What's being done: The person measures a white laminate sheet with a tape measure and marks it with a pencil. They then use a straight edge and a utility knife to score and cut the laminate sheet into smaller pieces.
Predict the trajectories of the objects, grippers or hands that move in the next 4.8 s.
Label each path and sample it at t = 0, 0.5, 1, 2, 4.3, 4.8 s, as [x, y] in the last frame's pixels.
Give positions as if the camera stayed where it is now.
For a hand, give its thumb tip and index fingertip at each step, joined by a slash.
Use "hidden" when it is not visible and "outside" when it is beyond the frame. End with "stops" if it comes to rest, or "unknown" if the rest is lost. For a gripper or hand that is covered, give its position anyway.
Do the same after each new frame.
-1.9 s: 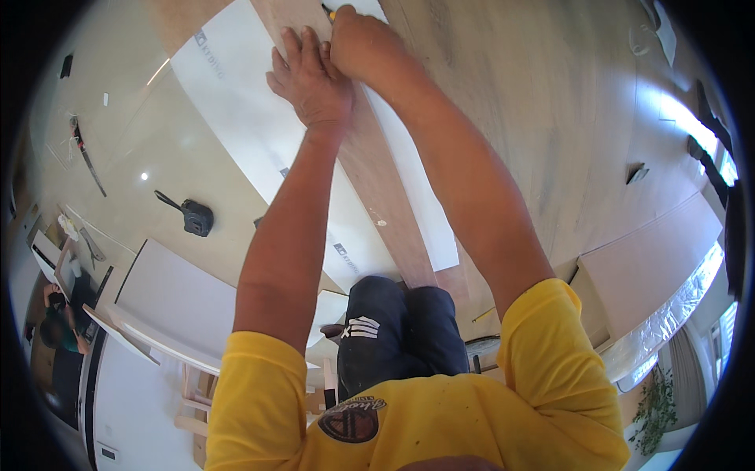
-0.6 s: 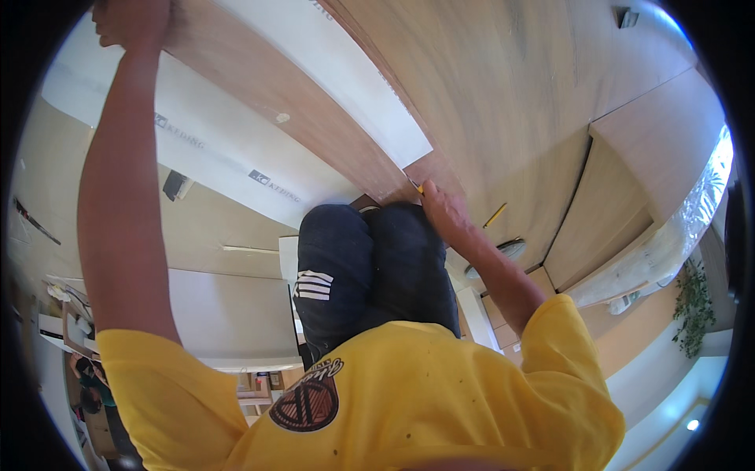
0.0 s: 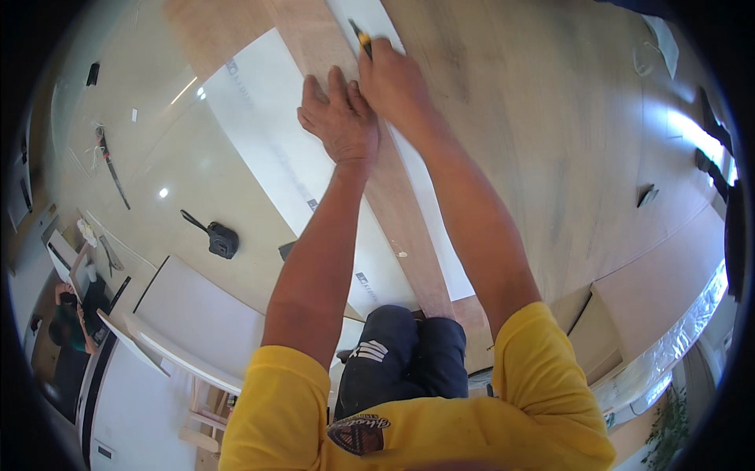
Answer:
yellow and black utility knife: [366, 44] [336, 6] [391, 125] [458, 314] [456, 311] [401, 95]
left hand: [353, 89]/[335, 70] [357, 89]/[340, 72] [351, 83]/[337, 68] [339, 67]/[319, 56] unknown
right hand: [362, 57]/[376, 55] [342, 27]/[349, 19] [394, 139]/[406, 138] [459, 318]/[464, 319] [456, 319]/[461, 318] [399, 112]/[412, 111]

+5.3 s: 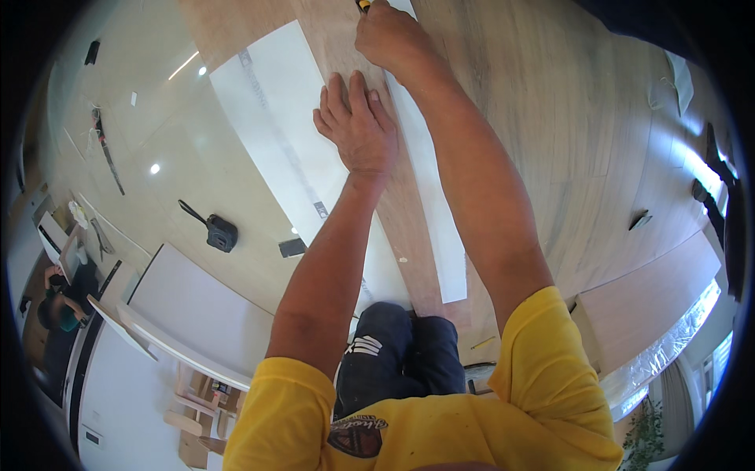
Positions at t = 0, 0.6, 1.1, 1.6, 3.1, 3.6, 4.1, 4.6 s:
yellow and black utility knife: [363, 6] [406, 137] [437, 266] [449, 317] [408, 142] [440, 288] [450, 320] [392, 40]
left hand: [374, 96]/[357, 75] [376, 87]/[357, 67] [367, 80]/[347, 60] [341, 60]/[326, 54] [365, 91]/[355, 68] [350, 73]/[338, 52] [349, 78]/[334, 56] [364, 96]/[353, 74]
right hand: [374, 28]/[380, 24] [413, 164]/[417, 152] [439, 281]/[443, 278] [447, 323]/[452, 323] [415, 165]/[420, 157] [440, 296]/[445, 296] [450, 325]/[454, 324] [388, 60]/[400, 62]

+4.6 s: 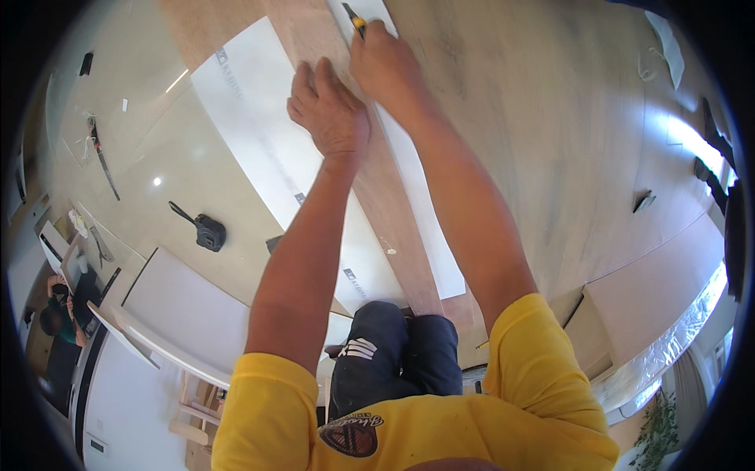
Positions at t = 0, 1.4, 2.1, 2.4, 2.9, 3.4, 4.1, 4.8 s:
yellow and black utility knife: [360, 25] outside [414, 130] [428, 111] [467, 121] [446, 274] [436, 268] [439, 287]
narrow white laminate strip: [407, 159] [407, 159] [407, 159] [409, 118] [419, 145] [411, 146] stops
left hand: [337, 83]/[325, 62] [341, 90]/[330, 67] [341, 89]/[331, 65] [340, 90]/[329, 66] [340, 81]/[328, 60] [367, 131]/[346, 105] [403, 226]/[390, 206] [404, 227]/[392, 208]
right hand: [357, 44]/[372, 46] [337, 19]/[348, 17] [412, 139]/[424, 137] [412, 113]/[433, 110] [447, 124]/[455, 131] [443, 284]/[449, 277] [438, 281]/[442, 279] [442, 301]/[447, 298]

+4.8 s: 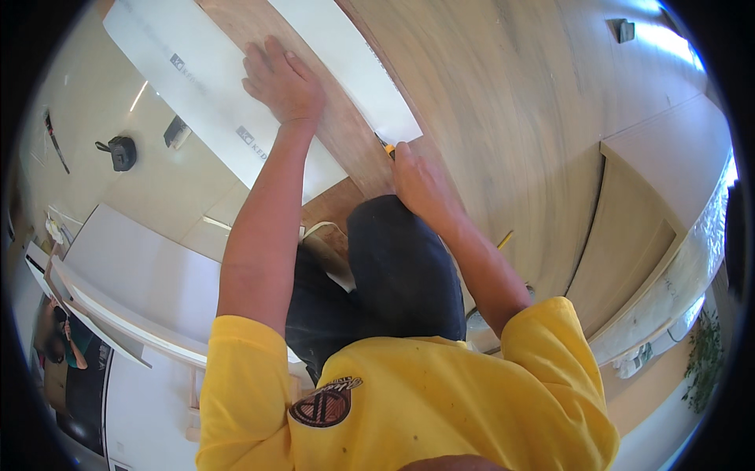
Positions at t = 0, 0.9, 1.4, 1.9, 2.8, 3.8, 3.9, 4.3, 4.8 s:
yellow and black utility knife: [390, 151] [417, 156] [438, 185] stops
narrow white laminate strip: [336, 41] [376, 16] outside [262, 109] [169, 313] [155, 284] [156, 286] [172, 319] [157, 339]
white drawer with wooden frame: [136, 283] [136, 283] [136, 283] [136, 283] [136, 283] [136, 283] [136, 283] [136, 283] [169, 295]
left hand: [294, 55]/[273, 37] [298, 56]/[274, 39] [306, 166]/[288, 143] [287, 315]/[270, 260] [229, 397]/[217, 384] [215, 333]/[201, 323] [209, 334]/[194, 326] [228, 354]/[216, 347] [242, 349]/[244, 354]
right hand: [396, 163]/[404, 161] [424, 145]/[443, 122] [391, 110]/[433, 63] [315, 374]/[297, 356] [285, 414]/[278, 397] [285, 390]/[267, 381] [289, 383]/[274, 373] [292, 367]/[280, 356] [249, 339]/[235, 313]

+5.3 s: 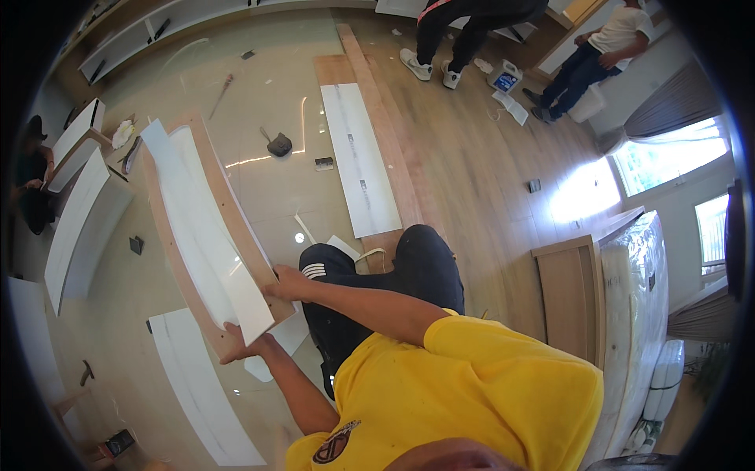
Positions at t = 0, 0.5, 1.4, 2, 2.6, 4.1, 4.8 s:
narrow white laminate strip: [196, 230] [208, 245] [200, 227] stops
white drawer with wooden frame: [206, 233] [221, 243] [212, 224] stops
left hand: [231, 322]/[223, 359] [211, 338]/[199, 357] [188, 319]/[179, 338] [179, 317]/[184, 326] [179, 316]/[181, 336] [179, 326]/[186, 335] [182, 326]/[181, 328]
right hand: [263, 291]/[274, 279] [255, 332]/[260, 321] [342, 250]/[346, 239] [342, 256]/[343, 251] [318, 273]/[318, 268] [318, 233]/[324, 219] [352, 108]/[355, 89]

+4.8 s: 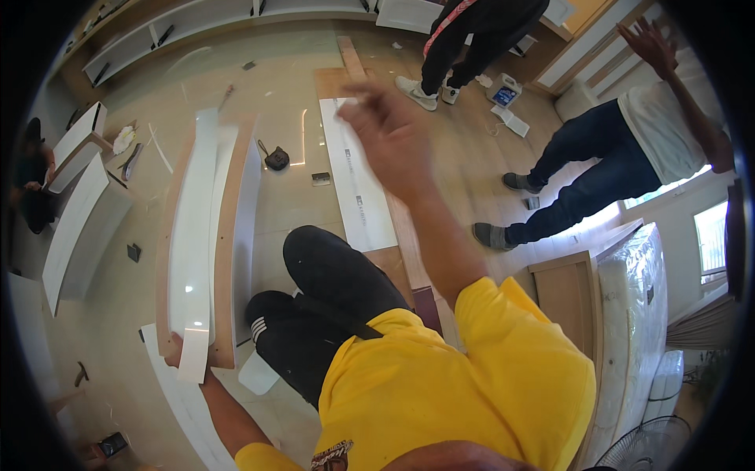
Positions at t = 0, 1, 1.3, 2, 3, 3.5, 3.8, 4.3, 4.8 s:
right hand: [344, 120]/[348, 100] [396, 65]/[411, 39] [397, 61]/[410, 37] [404, 57]/[413, 30] stops

